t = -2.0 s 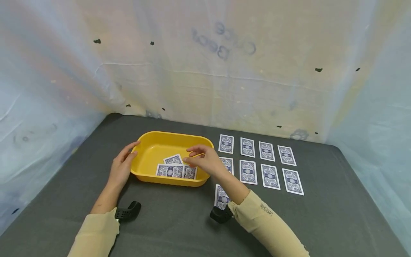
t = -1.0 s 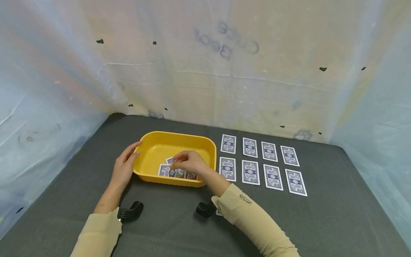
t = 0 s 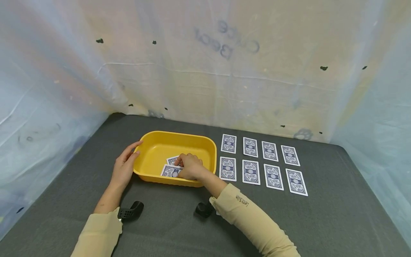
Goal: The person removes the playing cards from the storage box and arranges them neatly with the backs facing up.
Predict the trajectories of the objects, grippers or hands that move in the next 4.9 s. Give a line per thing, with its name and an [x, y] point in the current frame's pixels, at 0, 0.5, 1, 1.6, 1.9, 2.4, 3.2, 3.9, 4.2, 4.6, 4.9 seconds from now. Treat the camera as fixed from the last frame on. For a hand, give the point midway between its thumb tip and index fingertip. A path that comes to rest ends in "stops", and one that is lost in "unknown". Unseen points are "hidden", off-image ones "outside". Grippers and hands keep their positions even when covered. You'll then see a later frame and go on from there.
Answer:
blue-backed playing card: [174, 172] [175, 170] [175, 164] [175, 158] [177, 157] [184, 159] [201, 166] [218, 178] [227, 181] [239, 189] [247, 196]
right hand: [173, 172] [172, 165] [176, 154] [175, 151] [176, 150] [185, 151] [203, 158] [218, 170] [226, 173] [239, 181] [247, 187]

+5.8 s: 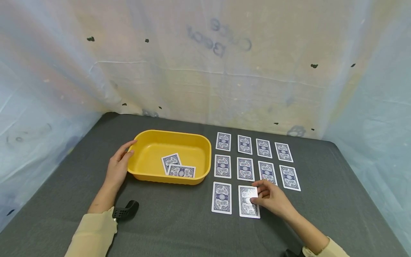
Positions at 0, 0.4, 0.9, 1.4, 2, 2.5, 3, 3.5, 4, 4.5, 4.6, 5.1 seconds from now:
blue-backed playing card: [249, 201] [248, 201] [247, 202] [246, 190] stops
right hand: [249, 194] [249, 195] [248, 193] [243, 175] [228, 165] [207, 157] [189, 153] [176, 154] [174, 161] [174, 168] [174, 169] [176, 171]

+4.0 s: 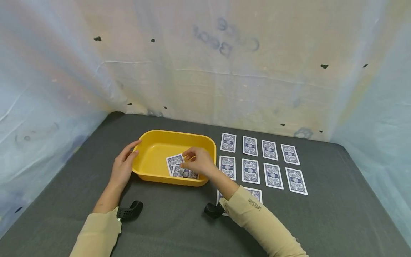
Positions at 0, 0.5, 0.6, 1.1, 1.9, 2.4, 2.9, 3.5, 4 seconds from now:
blue-backed playing card: [186, 172] [185, 172] [185, 173] [185, 173] [185, 171] [183, 165] [187, 160] [188, 156] [196, 157]
right hand: [179, 162] [178, 169] [178, 170] [180, 172] [178, 167] [179, 157] [185, 150] [187, 148] [195, 151]

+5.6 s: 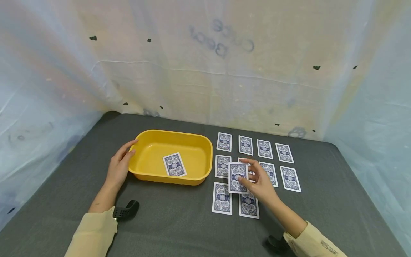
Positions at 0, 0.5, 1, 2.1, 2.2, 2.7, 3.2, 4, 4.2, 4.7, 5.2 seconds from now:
blue-backed playing card: [239, 178] [250, 185] [261, 192] [275, 207] [275, 207] stops
right hand: [236, 171] [247, 178] [258, 185] [272, 198] [271, 198] [271, 198] [270, 199] [270, 198] [270, 191] [262, 175] [243, 167]

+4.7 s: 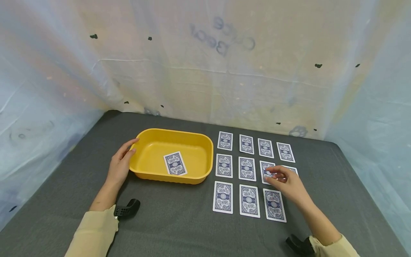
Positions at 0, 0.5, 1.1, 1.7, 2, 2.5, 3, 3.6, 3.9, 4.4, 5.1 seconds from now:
right hand: [263, 175] [244, 166] [224, 159] [202, 153] [191, 150] [178, 147] [172, 149] [172, 155] [170, 158] [171, 163] [167, 163]

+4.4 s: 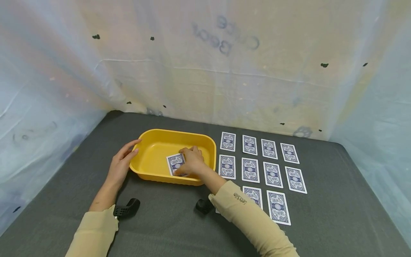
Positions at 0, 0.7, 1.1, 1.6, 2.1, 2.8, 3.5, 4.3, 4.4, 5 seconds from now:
blue-backed playing card: [178, 165] [174, 165] [177, 157] [179, 152] [191, 147] [212, 153] [225, 160] [248, 174] [250, 176] [261, 186]
right hand: [173, 164] [170, 164] [173, 153] [176, 147] [190, 142] [210, 148] [223, 155] [246, 169] [248, 171] [260, 181]

